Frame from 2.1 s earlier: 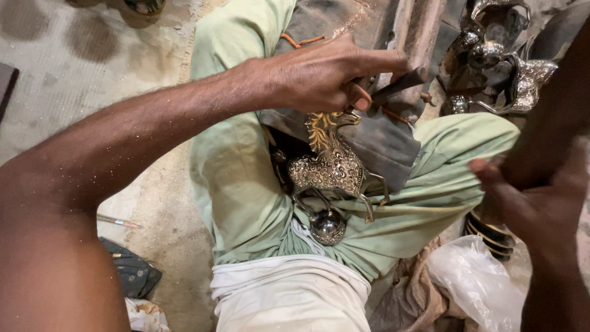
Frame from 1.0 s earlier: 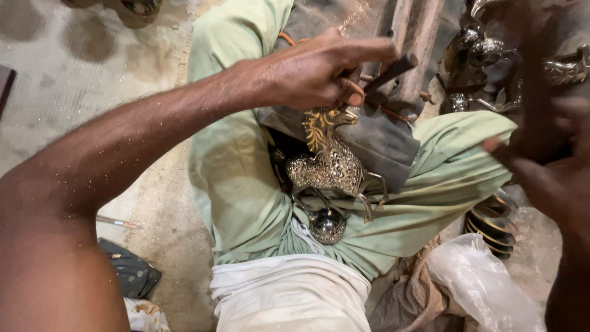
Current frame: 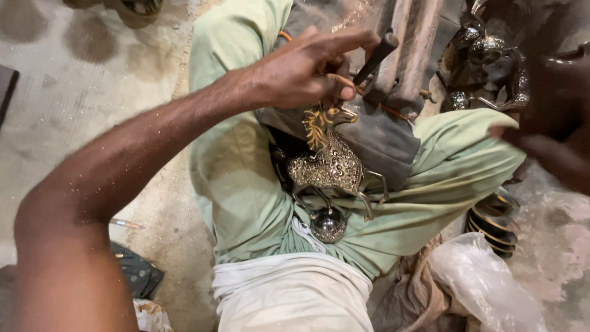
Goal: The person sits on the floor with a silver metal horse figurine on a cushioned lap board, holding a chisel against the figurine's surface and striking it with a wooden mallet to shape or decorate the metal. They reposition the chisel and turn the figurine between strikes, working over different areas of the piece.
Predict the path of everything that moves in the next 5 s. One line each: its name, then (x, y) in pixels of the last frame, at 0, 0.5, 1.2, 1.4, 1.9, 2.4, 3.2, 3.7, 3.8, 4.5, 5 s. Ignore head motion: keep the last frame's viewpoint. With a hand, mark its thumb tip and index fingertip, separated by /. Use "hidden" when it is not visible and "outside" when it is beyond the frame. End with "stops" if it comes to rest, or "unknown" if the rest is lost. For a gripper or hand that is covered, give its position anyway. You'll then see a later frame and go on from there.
silver horse figurine with gold mane: (327, 170) (327, 170) (327, 170) (327, 170) (327, 170) (327, 170) (344, 185) stops
dark-handled chisel: (372, 63) (366, 60) (360, 65) (357, 69) (352, 83) (348, 52) (354, 73) (398, 110) (402, 114) (395, 123) (386, 111)
wooden mallet stick: (553, 65) (480, 67) (536, 53) (567, 69) (529, 56) (385, 166) (408, 195) (449, 171) (449, 174) (437, 165) (472, 155)
left hand: (350, 88)/(375, 43) (354, 94)/(371, 44) (357, 99)/(375, 51) (354, 103)/(374, 48) (344, 107)/(369, 70) (349, 83)/(360, 29) (353, 97)/(360, 52) (379, 114)/(420, 95) (379, 119)/(420, 103) (368, 122)/(414, 114) (359, 115)/(396, 100)
right hand: (496, 133)/(498, 109) (511, 129)/(514, 109) (511, 119)/(507, 80) (505, 128)/(502, 90) (496, 134)/(500, 98) (352, 213)/(370, 194) (384, 205)/(390, 185) (413, 215)/(446, 188) (420, 213)/(455, 191) (434, 205)/(468, 184) (430, 209)/(464, 181)

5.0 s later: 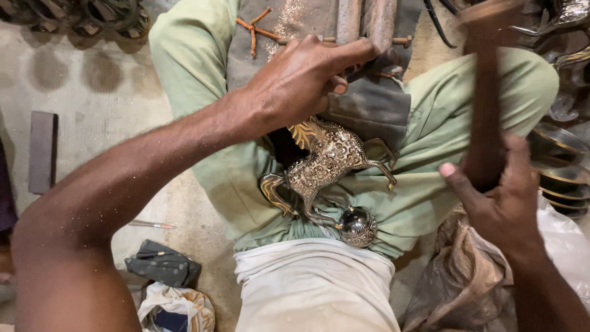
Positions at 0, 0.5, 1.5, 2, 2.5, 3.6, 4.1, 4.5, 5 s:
dark-handled chisel: (360, 72) (355, 68) (328, 66) (331, 69) (326, 65) (318, 69) stops
wooden mallet stick: (485, 100) (454, 129) (437, 122) (456, 70) (503, 60) (426, 54) (462, 60) (416, 66) (416, 64)
left hand: (333, 85)/(366, 58) (335, 83)/(361, 50) (318, 80)/(347, 45) (301, 87)/(335, 45) (310, 84)/(330, 39) (296, 86)/(324, 45) (291, 91)/(321, 47) (285, 92)/(325, 46) (283, 92)/(325, 45)
right hand: (441, 173)/(481, 133) (440, 166)/(466, 131) (422, 180)/(451, 142) (461, 102)/(491, 63) (470, 85)/(479, 49) (465, 102)/(479, 58) (456, 93)/(484, 56) (448, 107)/(470, 66) (435, 120)/(469, 70)

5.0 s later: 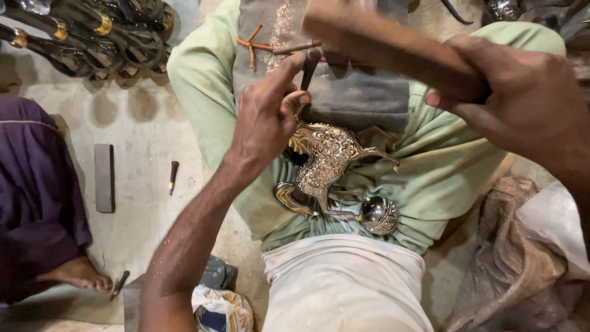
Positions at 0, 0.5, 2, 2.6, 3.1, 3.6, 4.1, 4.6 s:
dark-handled chisel: (308, 73) (312, 76) (331, 71) (331, 78) (328, 81) (325, 84) (321, 92) (282, 107)
wooden mallet stick: (398, 51) (428, 55) (429, 93) (460, 88) (424, 95) (431, 89) (467, 83) (534, 89)
left hand: (280, 98)/(306, 49) (288, 98)/(311, 56) (303, 89)/(336, 62) (305, 91)/(329, 63) (301, 95)/(327, 65) (297, 99)/(323, 68) (297, 105)/(322, 72) (223, 74)/(216, 72)
right hand: (428, 103)/(453, 46) (429, 122)/(450, 68) (421, 158)/(452, 119) (433, 154)/(462, 128) (429, 155)/(457, 121) (425, 156)/(452, 121) (425, 163)/(451, 127) (471, 150)/(516, 118)

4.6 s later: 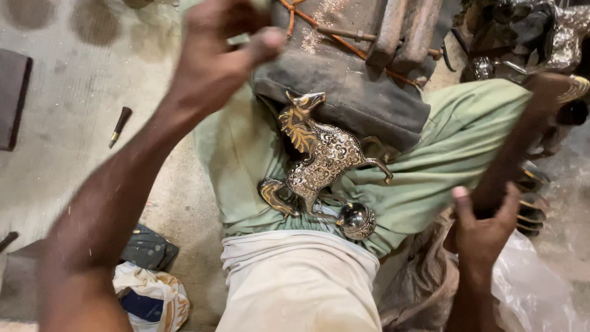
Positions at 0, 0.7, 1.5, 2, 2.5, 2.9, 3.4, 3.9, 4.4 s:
silver horse figurine with gold mane: (324, 160) (324, 163) (312, 160) (326, 48) (332, 37) (332, 39) (332, 89) (335, 95) (353, 91)
dark-handled chisel: (317, 91) (256, 92) (384, 20) (429, 26) (457, 30) (450, 37) outside outside outside
left hand: (281, 31)/(269, 25) (284, 118)/(263, 112) (396, 86)/(357, 54) (442, 31)/outside (403, 50)/(428, 19) (398, 58)/(422, 29) (409, 49)/(403, 10) (388, 30)/(388, 4) (434, 9)/outside
right hand: (456, 182)/(493, 166) (341, 212)/(355, 180) (336, 121)/(284, 107) (270, 110)/(265, 124) (515, 181)/(520, 180) (448, 143)/(447, 140) (432, 160)/(435, 153) (448, 147)/(453, 139) (446, 154)/(455, 142)

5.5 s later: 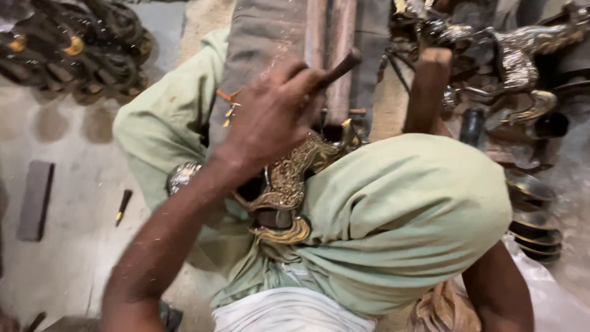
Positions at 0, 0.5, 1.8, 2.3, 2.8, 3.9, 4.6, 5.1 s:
silver horse figurine with gold mane: (286, 175) (272, 209) stops
dark-handled chisel: (336, 71) (247, 163) (311, 137) (309, 132) (308, 134) (309, 140) (309, 146) (308, 149)
wooden mallet stick: (427, 97) (361, 83) (456, 159) (426, 137) (420, 128) (407, 151) (403, 156) (398, 154)
left hand: (320, 100)/(321, 80) (235, 174)/(238, 167) (297, 148)/(321, 119) (292, 147)/(314, 113) (292, 146)/(312, 117) (291, 154)/(313, 119) (291, 156)/(309, 124) (291, 160)/(310, 123)
right hand: (422, 167)/(442, 134) (348, 139)/(355, 81) (469, 215)/(496, 167) (445, 198)/(470, 151) (453, 182)/(470, 140) (456, 201)/(466, 160) (464, 204)/(475, 168) (449, 204)/(464, 158)

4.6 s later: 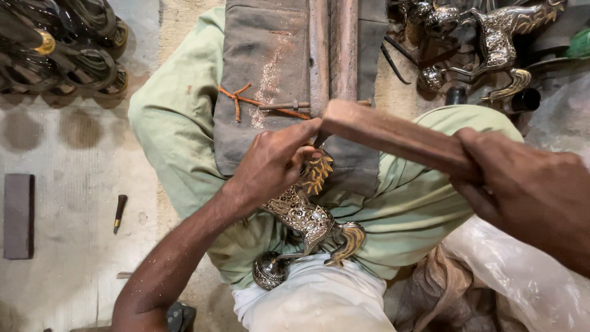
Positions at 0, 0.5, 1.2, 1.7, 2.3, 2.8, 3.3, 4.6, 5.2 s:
dark-handled chisel: (320, 138) (320, 142) (322, 145) (317, 119) (322, 136) (320, 127) (316, 120) stops
wooden mallet stick: (406, 141) (406, 142) (408, 147) (434, 62) (389, 85) (389, 80) (389, 72) (383, 81) (414, 38)
left hand: (301, 149)/(321, 118) (302, 153)/(323, 116) (311, 156)/(323, 126) (320, 136)/(319, 95) (303, 152)/(318, 111) (302, 147)/(313, 106) (307, 142)/(312, 104) (299, 147)/(305, 105) (301, 147)/(308, 105)
right hand: (464, 182)/(473, 149) (455, 185)/(469, 143) (458, 188)/(473, 135) (486, 100)/(483, 41) (443, 77)/(439, 50) (448, 80)/(438, 44) (447, 79)/(431, 44) (451, 89)/(437, 53) (444, 84)/(444, 38)

